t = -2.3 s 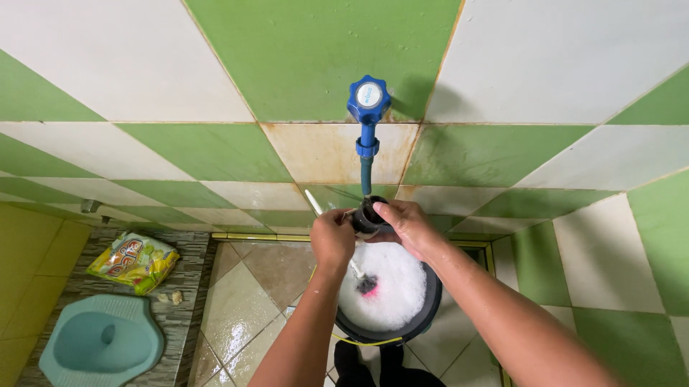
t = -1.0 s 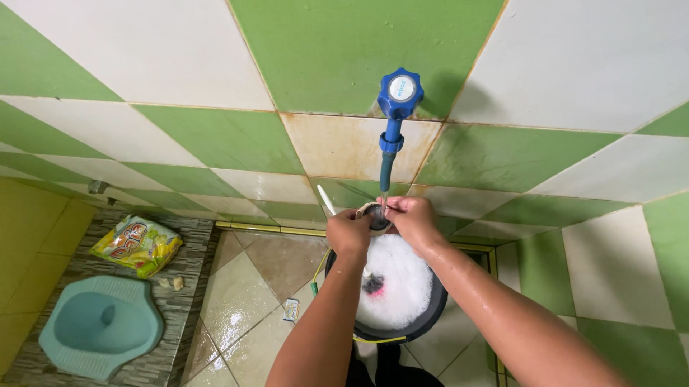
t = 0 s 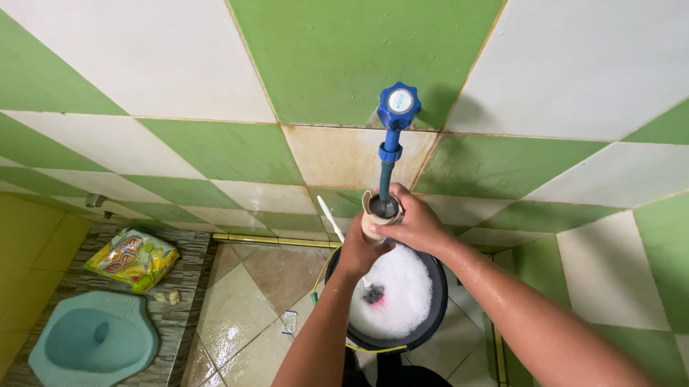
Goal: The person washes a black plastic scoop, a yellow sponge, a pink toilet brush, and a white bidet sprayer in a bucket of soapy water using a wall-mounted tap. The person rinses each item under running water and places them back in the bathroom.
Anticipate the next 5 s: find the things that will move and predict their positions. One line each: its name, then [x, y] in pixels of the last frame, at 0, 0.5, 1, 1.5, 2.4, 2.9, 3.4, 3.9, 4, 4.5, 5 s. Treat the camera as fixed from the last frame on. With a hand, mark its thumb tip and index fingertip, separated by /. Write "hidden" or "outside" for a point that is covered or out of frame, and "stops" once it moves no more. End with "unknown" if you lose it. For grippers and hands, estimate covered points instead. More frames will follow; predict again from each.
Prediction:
beige cloth sleeve with black inner tube and strap: [379, 219] [379, 211] [360, 199] [349, 210] [399, 225] [405, 240] [397, 238] [377, 229] [374, 224] [371, 226] [310, 243]
left hand: [394, 248]/[382, 214] [412, 227]/[391, 206] [395, 204]/[383, 205] [354, 200]/[358, 202] [371, 182]/[371, 189] [378, 205]/[373, 211] [393, 205]/[368, 206] [383, 201]/[353, 189] [376, 198]/[350, 182] [403, 242]/[373, 213] [333, 243]/[303, 232]
right hand: [374, 232]/[377, 197] [365, 199]/[376, 178] [367, 197]/[374, 192] [381, 205]/[389, 216] [396, 230]/[399, 225] [407, 248]/[408, 244] [400, 245]/[399, 248] [377, 238]/[375, 208] [366, 227]/[368, 196] [351, 220]/[361, 173] [294, 216]/[288, 211]

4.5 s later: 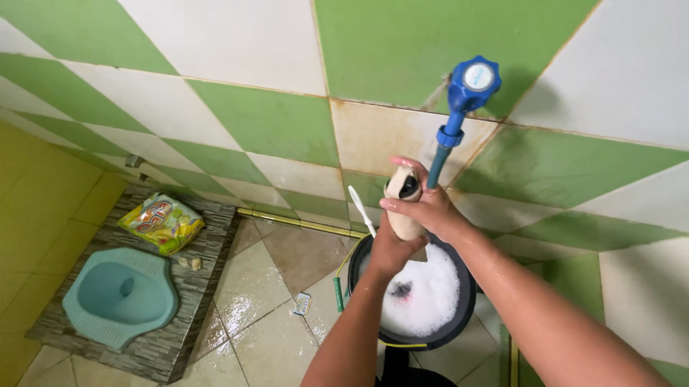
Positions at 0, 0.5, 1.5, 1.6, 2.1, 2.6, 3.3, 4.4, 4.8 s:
beige cloth sleeve with black inner tube and strap: [405, 215] [339, 225] [43, 342] [55, 329] [138, 304] [150, 313] [109, 282] [338, 219] [358, 219]
small pale yellow sponge pieces: [192, 263] [192, 263] [192, 263] [192, 263] [192, 263] [193, 274] [144, 253] [417, 192] [420, 197]
left hand: [437, 236]/[406, 203] [363, 228]/[333, 213] [42, 327]/[31, 338] [56, 316]/[45, 326] [144, 295]/[134, 302] [158, 304]/[149, 309] [118, 275]/[106, 278] [356, 225]/[337, 206] [382, 227]/[356, 207]
right hand: [385, 206]/[401, 159] [330, 195]/[322, 189] [113, 280]/[113, 273] [125, 273]/[126, 267] [199, 271]/[198, 261] [196, 274]/[193, 271] [148, 242]/[149, 243] [421, 181]/[418, 188] [429, 181]/[422, 183]

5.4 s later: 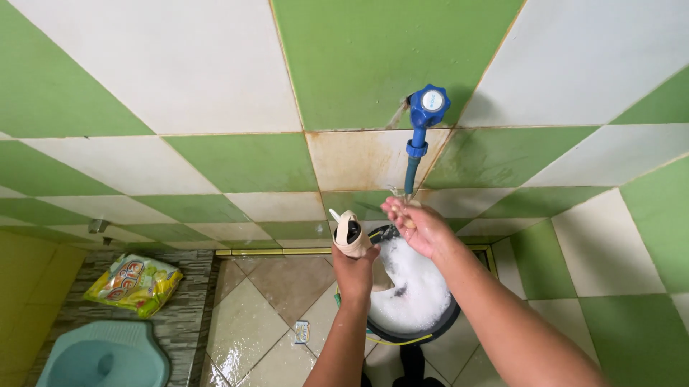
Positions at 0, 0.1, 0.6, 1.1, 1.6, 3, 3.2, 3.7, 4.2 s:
beige cloth sleeve with black inner tube and strap: [357, 245] [364, 246] [374, 254] [373, 260] [368, 263] [394, 248] [406, 241] [401, 218] [409, 232]
small pale yellow sponge pieces: [402, 213] [406, 208] [406, 211] [407, 215] [400, 219] hidden hidden hidden [433, 197]
left hand: [382, 247]/[351, 236] [389, 247]/[357, 237] [400, 253]/[365, 245] [400, 258]/[366, 251] [396, 262]/[364, 254] [419, 250]/[392, 243] [429, 241]/[406, 234] [427, 232]/[405, 212] [429, 247]/[404, 227]
right hand: [395, 205]/[388, 199] [398, 201]/[390, 197] [402, 192]/[406, 203] [395, 199]/[390, 202] [395, 203]/[383, 192] [391, 197]/[379, 197] [402, 192]/[401, 204] [440, 185]/[452, 204] [429, 200]/[430, 177]

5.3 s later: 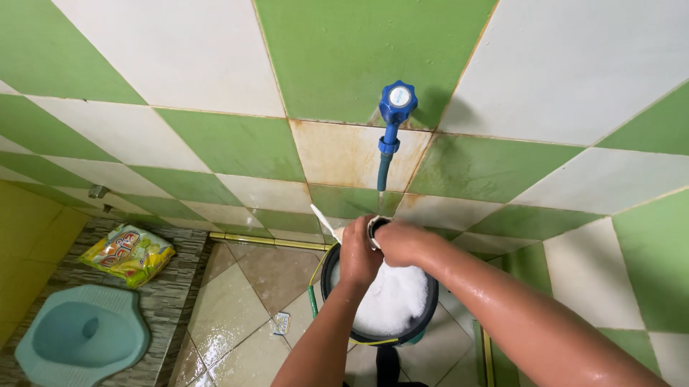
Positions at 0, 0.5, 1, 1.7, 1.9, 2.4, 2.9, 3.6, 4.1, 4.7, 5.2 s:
beige cloth sleeve with black inner tube and strap: [371, 232] [378, 222] [377, 215] [371, 217] [367, 214] [349, 214] [374, 213] [214, 292] outside hidden hidden
left hand: [380, 247]/[373, 220] [398, 240]/[381, 219] [402, 228]/[376, 213] [402, 231]/[359, 209] [393, 219]/[371, 200] [380, 211]/[359, 208] [395, 225]/[381, 217] [247, 302]/[231, 291] outside unknown
right hand: [393, 252]/[380, 249] [392, 224]/[387, 221] [391, 214]/[384, 213] [354, 201]/[357, 186] [364, 190]/[360, 180] [378, 223]/[379, 227] [385, 200]/[379, 192] [205, 271]/[211, 265] outside unknown

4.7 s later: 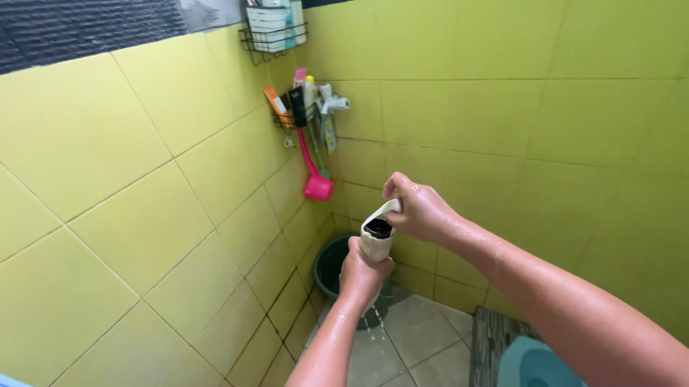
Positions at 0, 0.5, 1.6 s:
beige cloth sleeve with black inner tube and strap: [375, 245] [315, 177] [326, 137]
left hand: [389, 264]/[369, 250] [328, 184]/[312, 179] [333, 145]/[326, 145]
right hand: [388, 220]/[389, 202] [327, 137]/[325, 140] [329, 107]/[330, 108]

